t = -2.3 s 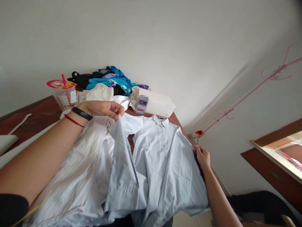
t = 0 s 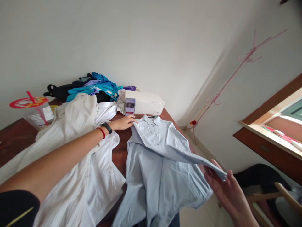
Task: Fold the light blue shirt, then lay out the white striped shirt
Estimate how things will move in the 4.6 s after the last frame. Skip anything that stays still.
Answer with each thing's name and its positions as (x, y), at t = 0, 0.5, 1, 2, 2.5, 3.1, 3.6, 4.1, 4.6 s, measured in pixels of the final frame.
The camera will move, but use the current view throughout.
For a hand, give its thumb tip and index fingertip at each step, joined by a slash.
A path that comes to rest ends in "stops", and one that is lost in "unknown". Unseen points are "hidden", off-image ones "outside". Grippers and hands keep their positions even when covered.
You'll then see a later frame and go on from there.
light blue shirt: (159, 165) (157, 161) (157, 161) (158, 166) (157, 164) (155, 165) (155, 161) (157, 161) (162, 168)
left hand: (133, 124)/(138, 123) (137, 117)/(136, 119) (136, 119)/(130, 120) (127, 138)/(130, 138) (120, 136)/(134, 132) (121, 136)/(132, 131) (122, 138)/(114, 138) (135, 209)/(122, 199) (127, 220)/outside
right hand: (225, 166)/(210, 161) (203, 167)/(202, 167) (228, 181)/(225, 176) (237, 191)/(231, 183) (210, 190)/(204, 190) (204, 189)/(211, 201) (199, 180)/(206, 184) (206, 172)/(210, 178) (207, 171)/(210, 176)

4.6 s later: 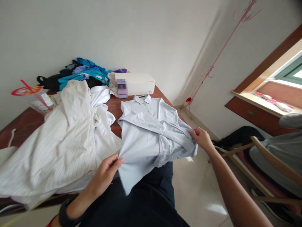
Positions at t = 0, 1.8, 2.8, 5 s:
left hand: (125, 159)/(116, 168) (124, 123)/(121, 115) (123, 108)/(122, 106) unknown
right hand: (188, 130)/(192, 134) (198, 159)/(202, 165) (165, 110)/(170, 107) (159, 156)/(166, 157)

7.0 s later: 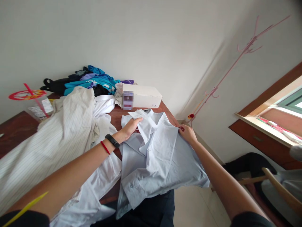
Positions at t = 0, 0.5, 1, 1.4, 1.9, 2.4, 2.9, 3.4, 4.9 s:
left hand: (144, 118)/(146, 120) (148, 120)/(149, 124) (141, 122)/(140, 125) (156, 123)/(149, 124) (172, 114)/(169, 113) (168, 115)/(167, 114) (168, 114)/(168, 111) (151, 152)/(144, 149) (130, 198)/(128, 200)

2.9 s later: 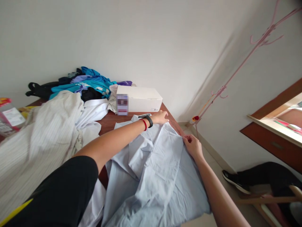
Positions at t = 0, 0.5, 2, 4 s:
light blue shirt: (156, 172) (153, 178) (155, 180) (158, 172)
left hand: (170, 121)/(169, 118) (144, 180)/(137, 172) outside (158, 187)/(161, 182)
right hand: (184, 138)/(183, 139) (184, 139)/(183, 140) (184, 139)/(182, 139) (182, 132)/(180, 133)

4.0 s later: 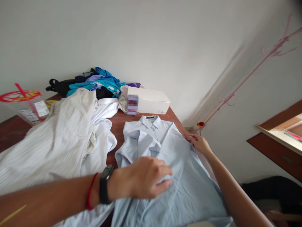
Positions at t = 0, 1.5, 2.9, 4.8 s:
left hand: (170, 184)/(171, 180) (179, 125)/(177, 124) (187, 147)/(189, 139) (155, 121)/(141, 126)
right hand: (189, 136)/(187, 136) (190, 141)/(189, 143) stops

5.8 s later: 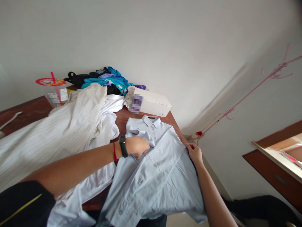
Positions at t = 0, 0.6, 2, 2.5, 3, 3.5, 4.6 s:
light blue shirt: (156, 169) (155, 170) (154, 169) (148, 170) (148, 166) (152, 167) (150, 168)
left hand: (137, 160)/(143, 155) (139, 154)/(139, 155) (137, 134)/(133, 131) (145, 129)/(150, 127) (177, 191)/(197, 184) (162, 156)/(162, 142) (161, 172)/(167, 154)
right hand: (187, 143)/(186, 146) (187, 144)/(186, 146) (170, 145)/(167, 140) (152, 134)/(151, 132) (184, 150)/(181, 152) (207, 206)/(206, 208) (208, 209)/(206, 217)

